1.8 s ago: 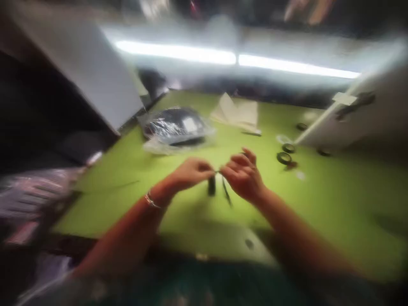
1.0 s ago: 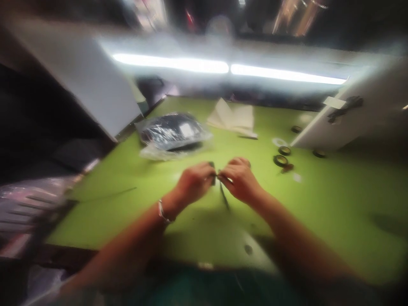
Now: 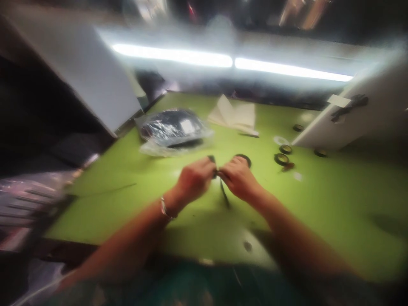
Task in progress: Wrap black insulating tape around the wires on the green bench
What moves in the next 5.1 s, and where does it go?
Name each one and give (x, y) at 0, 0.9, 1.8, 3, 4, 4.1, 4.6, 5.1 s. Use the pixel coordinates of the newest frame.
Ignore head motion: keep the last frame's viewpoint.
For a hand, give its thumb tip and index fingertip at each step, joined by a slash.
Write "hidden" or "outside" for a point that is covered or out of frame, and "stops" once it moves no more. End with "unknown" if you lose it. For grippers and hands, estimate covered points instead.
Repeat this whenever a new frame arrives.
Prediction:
black insulating tape roll: (212, 166) (206, 185) (203, 182) (206, 184) (209, 181) (209, 181) (215, 175) (211, 173)
left hand: (213, 170)/(215, 174) (206, 180)/(214, 184) (211, 172)/(211, 177) (210, 172)/(211, 175) (207, 174)/(214, 176) (207, 174)/(214, 176) (214, 173)/(220, 175) (210, 176)/(219, 175)
right hand: (218, 173)/(223, 178) (217, 176)/(221, 181) (223, 169)/(222, 163) (218, 172)/(219, 171) (225, 169)/(219, 174) (224, 169)/(220, 173) (220, 173)/(220, 174) (218, 172)/(221, 176)

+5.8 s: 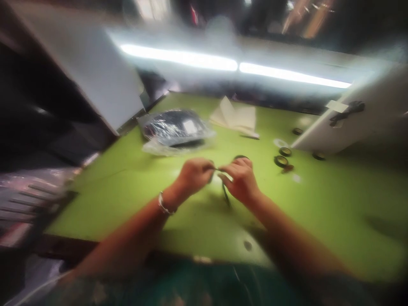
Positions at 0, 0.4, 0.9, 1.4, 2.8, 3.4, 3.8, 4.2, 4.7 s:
black insulating tape roll: (210, 172) (215, 176) (218, 178) (214, 186) (215, 168) (212, 186) (213, 177) (217, 179) (215, 163)
left hand: (212, 170)/(216, 173) (215, 174)/(220, 175) (214, 174)/(219, 175) (218, 178)/(220, 175) (217, 171)/(220, 172) (216, 174)/(217, 176) (215, 171)/(218, 174) stops
right hand: (219, 173)/(219, 171) (220, 173)/(223, 177) (226, 171)/(226, 178) (225, 171)/(227, 179) (221, 174)/(223, 179) (224, 172)/(224, 178) (220, 174)/(223, 179) (223, 173)/(227, 181) (221, 174)/(222, 178)

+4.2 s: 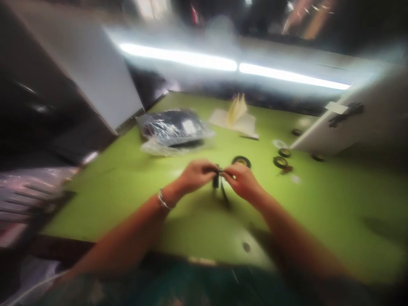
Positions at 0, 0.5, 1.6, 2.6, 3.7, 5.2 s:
black insulating tape roll: (215, 179) (214, 164) (215, 182) (216, 185) (215, 178) (211, 187)
left hand: (214, 172)/(220, 171) (216, 171)/(219, 173) (220, 180)/(220, 172) (219, 170)/(220, 173) (224, 183)/(226, 169) (221, 172)/(220, 174)
right hand: (222, 174)/(226, 181) (220, 175)/(221, 179) (220, 173)/(225, 185) (222, 171)/(222, 176) (225, 163)/(227, 174) (222, 173)/(225, 183)

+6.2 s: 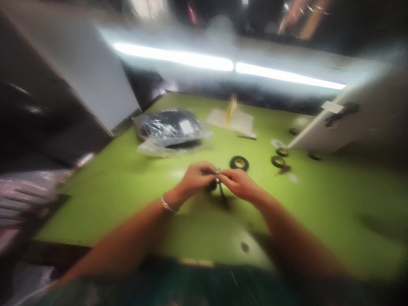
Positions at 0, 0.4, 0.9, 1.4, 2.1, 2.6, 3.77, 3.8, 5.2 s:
black insulating tape roll: (212, 184) (213, 188) (206, 190) (208, 189) (207, 184) (210, 186) (198, 167) (199, 167) (214, 185)
black wire with connector: (218, 174) (219, 177) (218, 173) (219, 172) (218, 173) (218, 171) (208, 149) (209, 150) (220, 169)
left hand: (219, 176)/(218, 176) (219, 179)/(219, 177) (216, 178)/(219, 173) (219, 171)/(218, 177) (220, 174)/(219, 175) (218, 174)/(219, 171) (198, 153)/(196, 153) (199, 153)/(197, 153) (218, 171)/(220, 173)
right hand: (218, 177)/(218, 184) (220, 175)/(226, 183) (221, 172)/(223, 177) (221, 172)/(223, 177) (219, 177)/(221, 186) (220, 173)/(223, 180) (218, 189)/(227, 193) (218, 188)/(227, 192) (218, 166)/(222, 171)

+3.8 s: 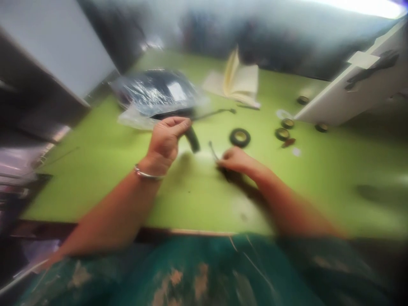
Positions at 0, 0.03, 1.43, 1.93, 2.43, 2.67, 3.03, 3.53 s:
black insulating tape roll: (193, 139) (193, 140) (212, 159) (217, 154) (217, 152) (217, 153) (213, 156) (209, 147)
black wire with connector: (204, 116) (206, 117) (219, 142) (221, 140) (221, 140) (222, 139) (218, 142) (220, 131)
short black wire: (220, 164) (222, 164) hidden hidden hidden hidden hidden (232, 160)
left hand: (192, 121)/(190, 122) (193, 122)/(191, 122) (217, 143)/(218, 147) (212, 149)/(215, 142) (212, 144)/(211, 139) (212, 144)/(212, 140) (212, 144)/(215, 145) (207, 140)/(206, 139)
right hand: (217, 164)/(226, 168) (217, 163)/(226, 167) (216, 138)/(221, 144) (223, 134)/(228, 140) (221, 134)/(226, 140) (221, 134)/(226, 141) (214, 140)/(218, 146) (229, 152)/(238, 157)

